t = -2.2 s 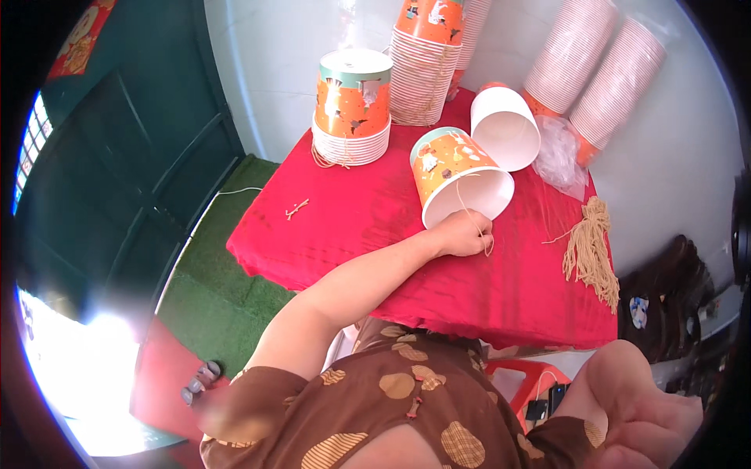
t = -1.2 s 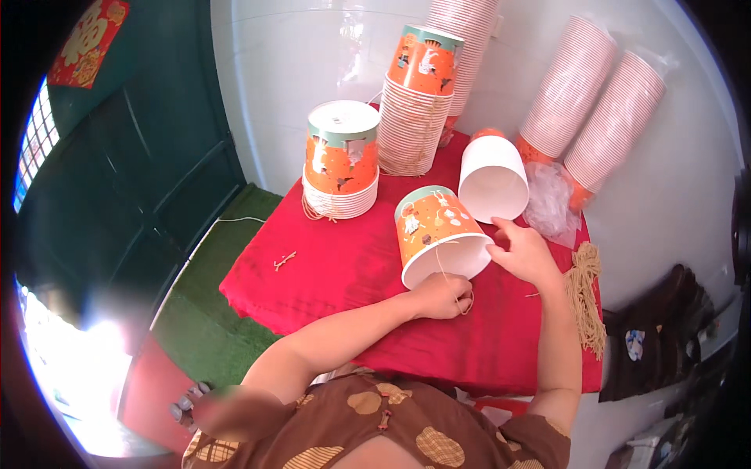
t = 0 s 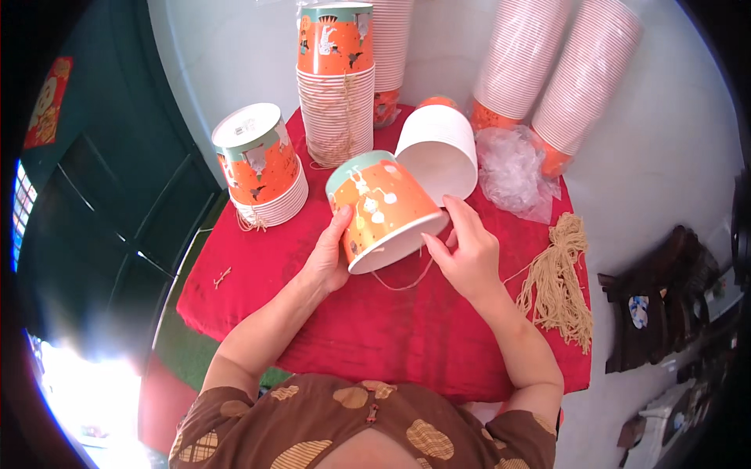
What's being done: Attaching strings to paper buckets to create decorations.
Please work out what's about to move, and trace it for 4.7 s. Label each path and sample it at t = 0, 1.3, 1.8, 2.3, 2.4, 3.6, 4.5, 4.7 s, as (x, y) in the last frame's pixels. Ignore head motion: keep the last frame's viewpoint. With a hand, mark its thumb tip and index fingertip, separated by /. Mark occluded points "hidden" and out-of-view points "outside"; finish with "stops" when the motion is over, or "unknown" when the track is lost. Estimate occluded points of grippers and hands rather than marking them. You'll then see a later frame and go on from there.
orange Halloween paper bucket: (384, 211) (382, 221) (376, 215) (371, 212) (371, 212) (412, 213) stops
twine handle string: (405, 286) (419, 257) (387, 277) (389, 269) (389, 269) (447, 254) stops
left hand: (345, 203)/(368, 205) (350, 227)/(362, 218) (347, 231)/(352, 214) (350, 231)/(343, 214) (350, 230)/(343, 214) (384, 266)/(379, 254) (375, 263)/(375, 262) (371, 267)/(371, 266)
right hand: (434, 234)/(444, 206) (378, 278)/(376, 273) (381, 277)/(387, 282) (388, 270)/(401, 278) (387, 270)/(400, 279) (390, 267)/(396, 270) stops

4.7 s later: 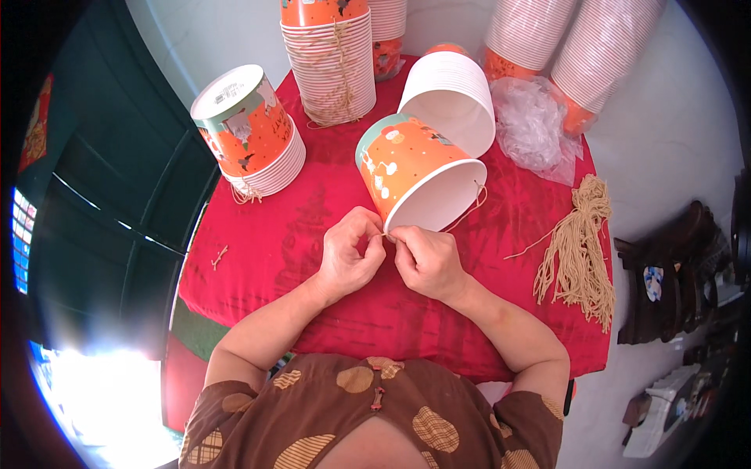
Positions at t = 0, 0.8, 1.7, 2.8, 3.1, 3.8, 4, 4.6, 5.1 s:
orange Halloween paper bucket: (419, 174) (444, 192) (387, 182) (387, 202) (389, 203) (389, 215) (386, 223) (396, 237) (404, 233)
twine handle string: (460, 220) (495, 237) (437, 209) (414, 248) (419, 254) (433, 252) (441, 243) (456, 256) (459, 253)
left hand: (375, 237)/(374, 237) (378, 241)/(373, 242) (334, 213)/(322, 185) (370, 238)/(379, 206) (372, 239)/(381, 210) (410, 192)/(424, 190) (419, 219)/(423, 217) (432, 270)/(440, 249) (428, 255)/(432, 250)
right hand: (402, 240)/(399, 236) (403, 239)/(396, 237) (390, 251)/(395, 251) (423, 212)/(410, 221) (421, 216)/(409, 216) (437, 217)/(441, 229) (438, 242)/(442, 253) (441, 269)/(442, 278) (440, 270)/(441, 266)

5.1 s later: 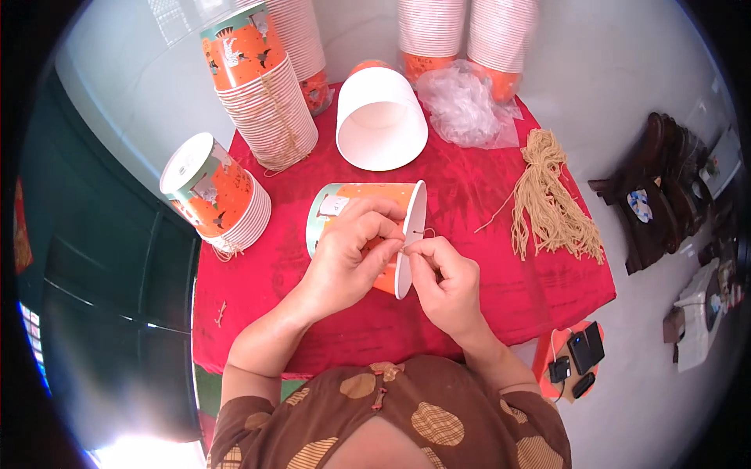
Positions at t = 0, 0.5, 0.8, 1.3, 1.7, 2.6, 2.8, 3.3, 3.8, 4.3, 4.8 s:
orange Halloween paper bucket: (368, 236) (370, 233) (370, 232) (367, 235) (367, 235) (367, 235) (368, 235) (368, 234) (369, 234) (367, 234) (364, 220)
twine handle string: (422, 237) (421, 236) (421, 234) (417, 235) (415, 240) (420, 235) (420, 236) (417, 238) (410, 246) (425, 235) (419, 222)
left hand: (395, 248)/(396, 242) (391, 246)/(390, 241) (389, 245)/(391, 240) (374, 236)/(394, 230) (372, 235)/(391, 231) (388, 257)/(398, 241) (391, 255)/(398, 239) (391, 254)/(387, 248) (387, 254)/(377, 252) (383, 273)/(387, 185) (397, 268)/(385, 182)

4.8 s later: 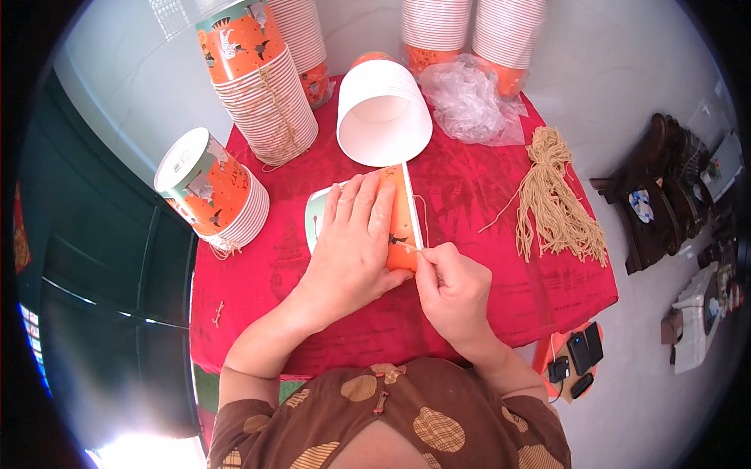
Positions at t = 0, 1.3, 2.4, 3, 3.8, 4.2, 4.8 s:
orange Halloween paper bucket: (366, 220) (366, 222) (335, 253) (391, 254) (387, 260) (365, 230) (372, 245)
twine handle string: (424, 223) (429, 252) (393, 246) (444, 231) (435, 250) (421, 253) (419, 261)
left hand: (399, 269)/(388, 181) (402, 267)/(389, 182) (338, 276)/(331, 181) (384, 307)/(411, 205) (398, 317)/(414, 217) (384, 287)/(386, 185) (397, 301)/(399, 215)
right hand: (422, 255)/(428, 260) (426, 253)/(429, 256) (398, 311)/(398, 308) (465, 243)/(445, 230) (438, 258)/(427, 259) (436, 297)/(429, 290) (432, 254)/(412, 247)

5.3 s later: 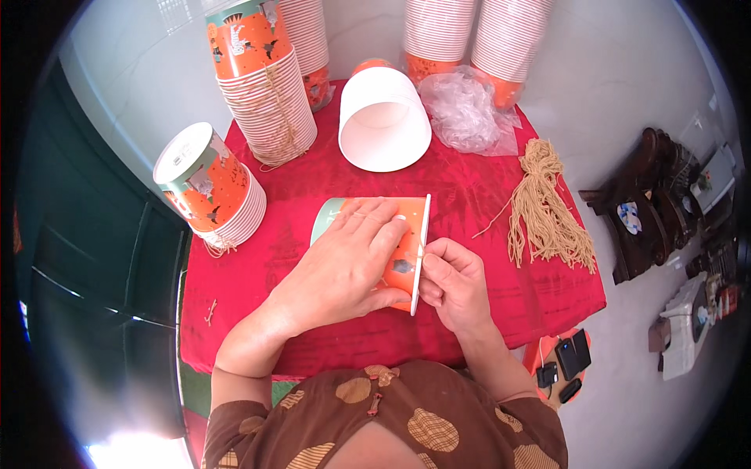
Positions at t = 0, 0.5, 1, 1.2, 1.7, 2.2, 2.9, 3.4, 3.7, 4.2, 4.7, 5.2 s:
orange Halloween paper bucket: (373, 251) (374, 253) (376, 253) (375, 253) (374, 252) (375, 258) (371, 239) (372, 234) (371, 233) (372, 235) (413, 172) (408, 183)
twine handle string: (422, 253) (416, 265) (415, 265) (415, 268) (415, 266) (411, 276) (427, 250) (425, 252) (426, 260) (419, 245) (459, 230) (503, 212)
left hand: (400, 299)/(406, 220) (406, 271)/(418, 233) (406, 268)/(407, 255) (404, 265)/(400, 261) (397, 285)/(396, 249) (382, 303)/(393, 205) (398, 284)/(384, 202) (398, 280)/(385, 200) (399, 279)/(384, 197) (398, 278)/(384, 194) (308, 176)/(277, 146) (331, 189)/(357, 167)
right hand: (430, 255)/(420, 262) (421, 265)/(424, 272) (420, 269)/(422, 276) (426, 266)/(422, 275) (426, 267)/(420, 277) (422, 278)/(421, 283) (419, 271)/(431, 281) (427, 268)/(439, 275) (444, 267)/(441, 269) (422, 226)/(421, 252) (423, 245)/(433, 250) (386, 250)/(373, 224)

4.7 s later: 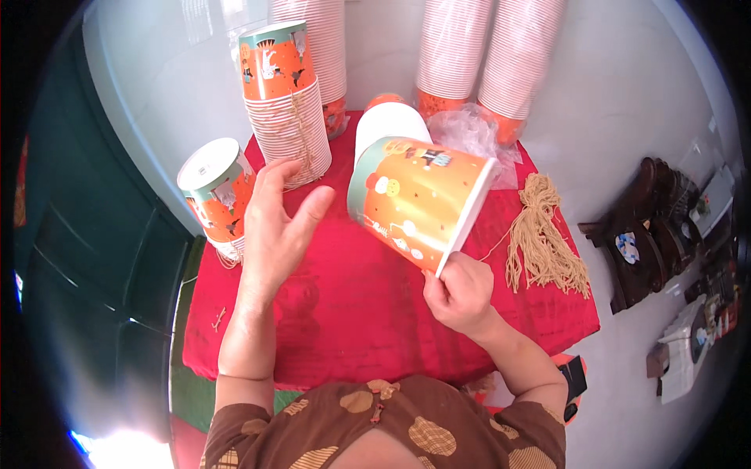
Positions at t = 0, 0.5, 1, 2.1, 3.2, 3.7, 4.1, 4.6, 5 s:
orange Halloween paper bucket: (421, 202) (417, 211) (405, 208) (305, 259) (341, 302) (328, 307) (138, 277) (144, 213) (145, 191)
twine handle string: (460, 254) (500, 238) (474, 239) (378, 306) (383, 366) (377, 375) (189, 316) (184, 249) (174, 223)
left hand: (330, 199)/(302, 169) (354, 211)/(372, 195) (358, 215)/(367, 189) (256, 294)/(257, 229) (292, 334)/(290, 268) (323, 352)/(269, 280) (135, 312)/(105, 282) (122, 236)/(123, 217) (120, 213)/(125, 192)
right hand: (427, 267)/(437, 272) (394, 271)/(384, 247) (384, 263)/(375, 237) (380, 288)/(397, 271) (377, 299)/(377, 285) (376, 294)/(371, 271) (375, 298)/(375, 292) stops

